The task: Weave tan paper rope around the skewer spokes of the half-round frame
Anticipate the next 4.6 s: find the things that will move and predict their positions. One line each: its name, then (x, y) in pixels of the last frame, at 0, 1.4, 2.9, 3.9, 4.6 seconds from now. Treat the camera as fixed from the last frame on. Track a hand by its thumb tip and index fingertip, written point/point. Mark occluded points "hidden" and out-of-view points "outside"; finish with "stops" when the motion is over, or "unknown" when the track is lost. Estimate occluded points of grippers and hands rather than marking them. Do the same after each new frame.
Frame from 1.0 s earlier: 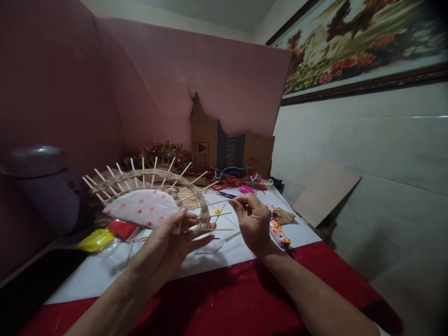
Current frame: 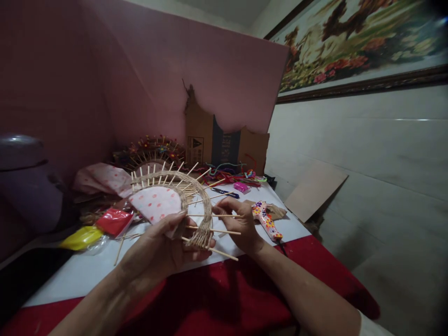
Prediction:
half-round skewer frame with polka-dot center: (165, 202) (118, 202) (121, 211) (115, 212) (116, 211)
tan paper rope: (213, 213) (198, 228) (193, 232) (194, 235) (193, 235)
left hand: (187, 217)/(194, 222) (170, 202)/(175, 203) (173, 207)/(182, 208) (173, 208)/(187, 211) (175, 208)/(186, 213)
right hand: (215, 207)/(217, 215) (206, 218)/(203, 216) (201, 235)/(193, 227) (201, 233)/(200, 237) (200, 236)/(200, 240)

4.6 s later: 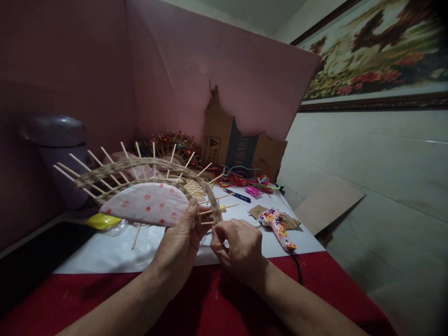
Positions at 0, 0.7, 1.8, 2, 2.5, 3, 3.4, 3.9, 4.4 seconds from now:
half-round skewer frame with polka-dot center: (146, 196) (143, 196) (145, 193) (145, 193) (144, 195) (143, 194) (144, 191) (148, 190) (152, 187)
tan paper rope: (211, 231) (211, 230) (211, 232) (211, 231) (210, 232) (211, 230) (212, 231) (212, 232) (220, 234)
right hand: (218, 232)/(218, 236) (216, 228)/(217, 229) (214, 233)/(215, 236) (216, 234)/(215, 236) (212, 234)/(216, 231) (215, 230)/(216, 232) (216, 232)/(216, 237) (215, 234)/(215, 237) (239, 236)/(233, 239)

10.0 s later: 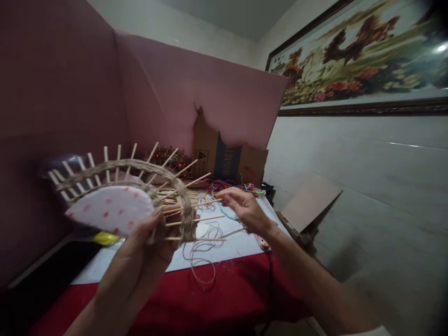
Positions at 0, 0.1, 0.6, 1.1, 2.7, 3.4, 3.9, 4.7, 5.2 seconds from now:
half-round skewer frame with polka-dot center: (122, 200) (140, 188) (131, 182) (150, 193) (156, 202) (153, 202) (154, 203) (159, 205) (167, 206)
tan paper rope: (204, 245) (206, 243) (197, 234) (197, 234) (197, 234) (197, 234) (197, 234) (192, 246) (206, 232)
teal pipe cleaner: (227, 214) (225, 210) (220, 199) (230, 156) (226, 179) stops
left hand: (169, 208)/(178, 200) (175, 199)/(184, 192) (170, 195)/(176, 190) (181, 207)/(187, 204) (184, 217)/(192, 214) (182, 217)/(188, 213) (184, 216)/(190, 214) (181, 220)/(188, 217) (188, 225)/(196, 221)
right hand: (224, 197)/(216, 198) (218, 201)/(207, 197) (225, 211)/(227, 206) (246, 166)/(245, 164) unknown

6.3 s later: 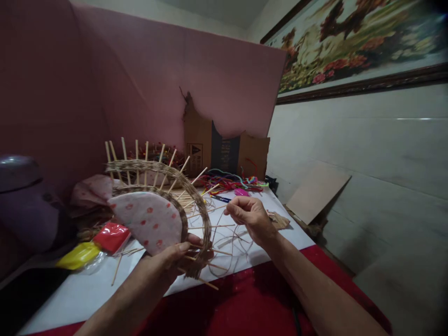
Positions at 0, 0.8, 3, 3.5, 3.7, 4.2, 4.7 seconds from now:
half-round skewer frame with polka-dot center: (155, 216) (172, 224) hidden hidden hidden (200, 245) (203, 247)
tan paper rope: (221, 224) (224, 230) (237, 210) (237, 212) (239, 212) (239, 209) (234, 205)
left hand: (190, 241)/(201, 242) (189, 255)/(203, 260) unknown
right hand: (228, 205)/(228, 214) (220, 214)/(223, 218) (241, 194)/(244, 204) (243, 194)/(244, 200) (242, 196)/(246, 198) (239, 196)/(241, 202) (230, 200)/(232, 205)

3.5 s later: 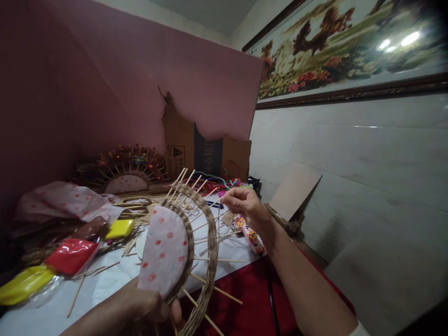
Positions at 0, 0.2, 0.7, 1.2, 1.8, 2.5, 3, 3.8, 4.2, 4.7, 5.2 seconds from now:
half-round skewer frame with polka-dot center: hidden hidden (177, 257) (179, 259) (168, 235) (155, 226) (134, 199) (137, 204) (137, 206) (136, 206) (131, 207)
tan paper rope: (219, 217) (221, 217) (222, 214) (217, 209) (205, 220) (190, 261) (171, 257) (180, 244) (184, 237) (188, 228) (190, 232)
right hand: (223, 199)/(225, 204) (221, 201)/(226, 203) (219, 201)/(222, 206) (210, 205)/(213, 211) (199, 219)/(200, 221) (190, 253)/(183, 258) (178, 256)/(174, 233) (185, 236)/(181, 230) (190, 229)/(191, 227) (193, 226)/(196, 218) (196, 220)/(201, 232)

